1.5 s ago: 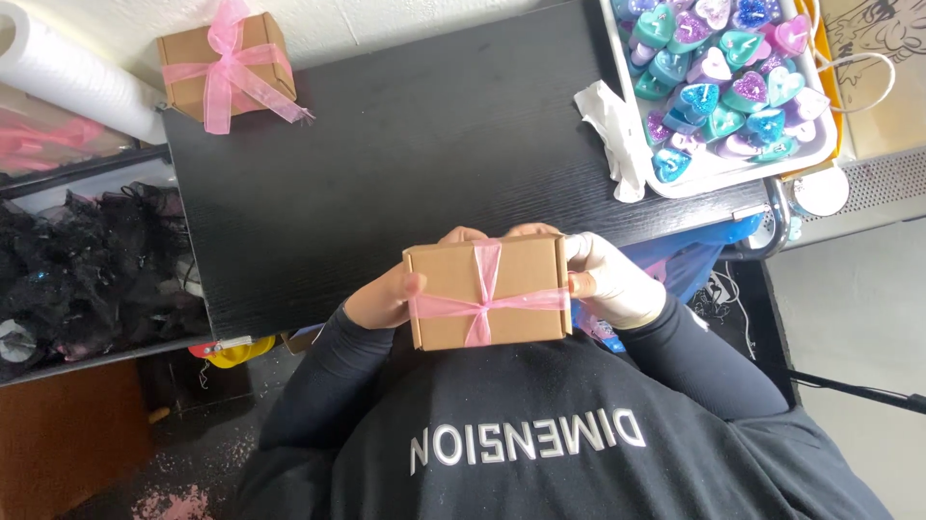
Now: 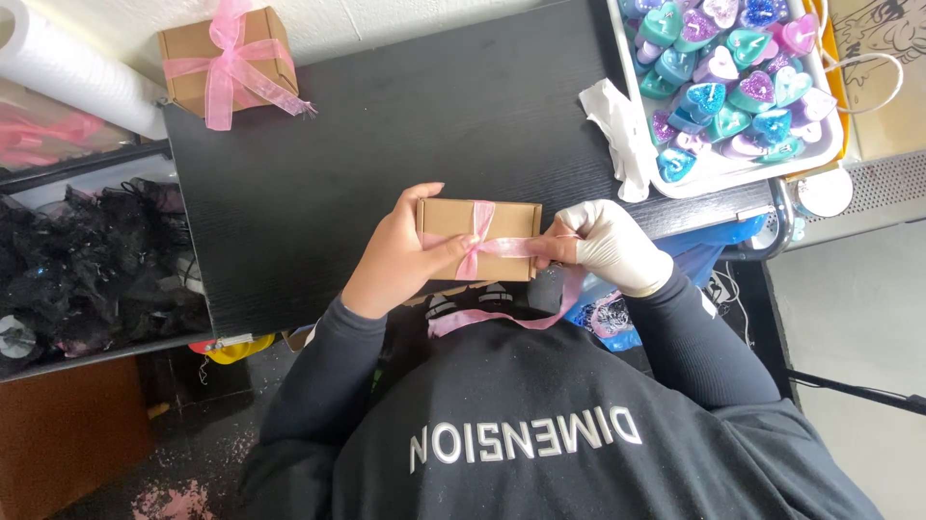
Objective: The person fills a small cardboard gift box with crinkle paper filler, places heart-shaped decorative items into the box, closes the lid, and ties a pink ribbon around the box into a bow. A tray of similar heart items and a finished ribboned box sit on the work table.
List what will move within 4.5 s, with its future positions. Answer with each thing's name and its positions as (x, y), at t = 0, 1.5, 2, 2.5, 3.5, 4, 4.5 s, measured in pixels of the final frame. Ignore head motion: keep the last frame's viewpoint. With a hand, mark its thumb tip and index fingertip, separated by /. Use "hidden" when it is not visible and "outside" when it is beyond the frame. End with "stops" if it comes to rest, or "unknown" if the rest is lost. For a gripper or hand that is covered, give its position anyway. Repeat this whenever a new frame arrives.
sheer pink ribbon: (477, 246) (460, 225) (476, 230) (489, 230) (492, 228) stops
left hand: (468, 240)/(436, 189) (445, 228)/(449, 191) (450, 193)/(436, 175) (477, 239)/(471, 231) (487, 245)/(477, 243) (491, 243)/(483, 242) (487, 238)/(481, 233)
right hand: (538, 246)/(568, 261) (531, 231)/(532, 255) (545, 281)/(544, 284) (543, 276)/(563, 280) (510, 273)/(532, 258) (495, 265)/(527, 246) (492, 266)/(513, 226)

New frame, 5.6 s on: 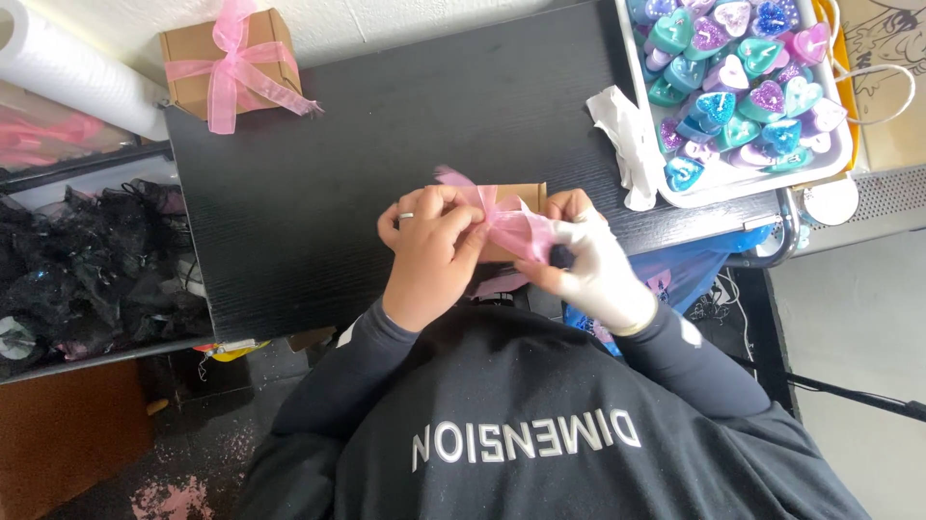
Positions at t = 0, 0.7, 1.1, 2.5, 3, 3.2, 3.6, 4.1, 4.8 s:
small brown cardboard gift box: (496, 224) (487, 234) (482, 243) (488, 246) (488, 244) (489, 243) (494, 241) stops
sheer pink ribbon: (502, 225) (488, 245) (480, 247) (481, 249) (485, 248) (492, 246) (494, 241) (501, 241) (494, 246)
left hand: (486, 230)/(479, 221) (485, 246)/(480, 232) (492, 284)/(480, 229) (440, 297)/(436, 308) (478, 264)/(490, 250) (484, 258)/(501, 245) (486, 250)/(490, 235) (494, 247)/(492, 236) (495, 255)/(503, 212)
right hand: (526, 275)/(534, 254) (538, 289)/(551, 233) (514, 250)/(523, 229) (528, 262)/(490, 249) (532, 254)/(511, 250) (533, 254)/(518, 252) (533, 244)/(529, 239) (550, 245)/(555, 230) (478, 277)/(494, 274)

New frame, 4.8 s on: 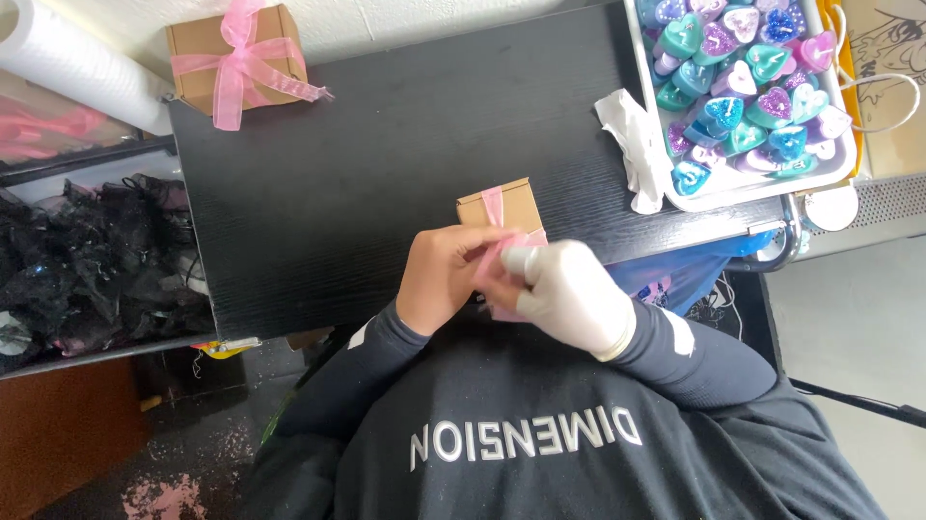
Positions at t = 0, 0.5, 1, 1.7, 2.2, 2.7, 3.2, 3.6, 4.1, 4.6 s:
small brown cardboard gift box: (503, 238) (506, 245) (505, 241) (501, 236) (502, 241) (504, 249) (501, 261) stops
sheer pink ribbon: (499, 248) (503, 251) (502, 253) (507, 252) (505, 254) (504, 253) (497, 269) (494, 267) (493, 264) (500, 270)
left hand: (500, 257)/(509, 214) (502, 246)/(506, 242) (502, 255)/(509, 249) (510, 256)/(518, 238) (503, 257)/(498, 205) (485, 259)/(475, 207) (486, 280)/(486, 245) (459, 274)/(441, 242) (455, 273)/(440, 256) (455, 274)/(445, 259)
right hand: (483, 279)/(500, 276) (536, 258)/(540, 246) (518, 248)/(524, 238) (516, 251)/(529, 240) (513, 278)/(522, 254) (528, 245)/(548, 249) (517, 261)/(538, 265) (535, 251)/(551, 259) (538, 247)/(547, 242) (534, 257)/(543, 248)

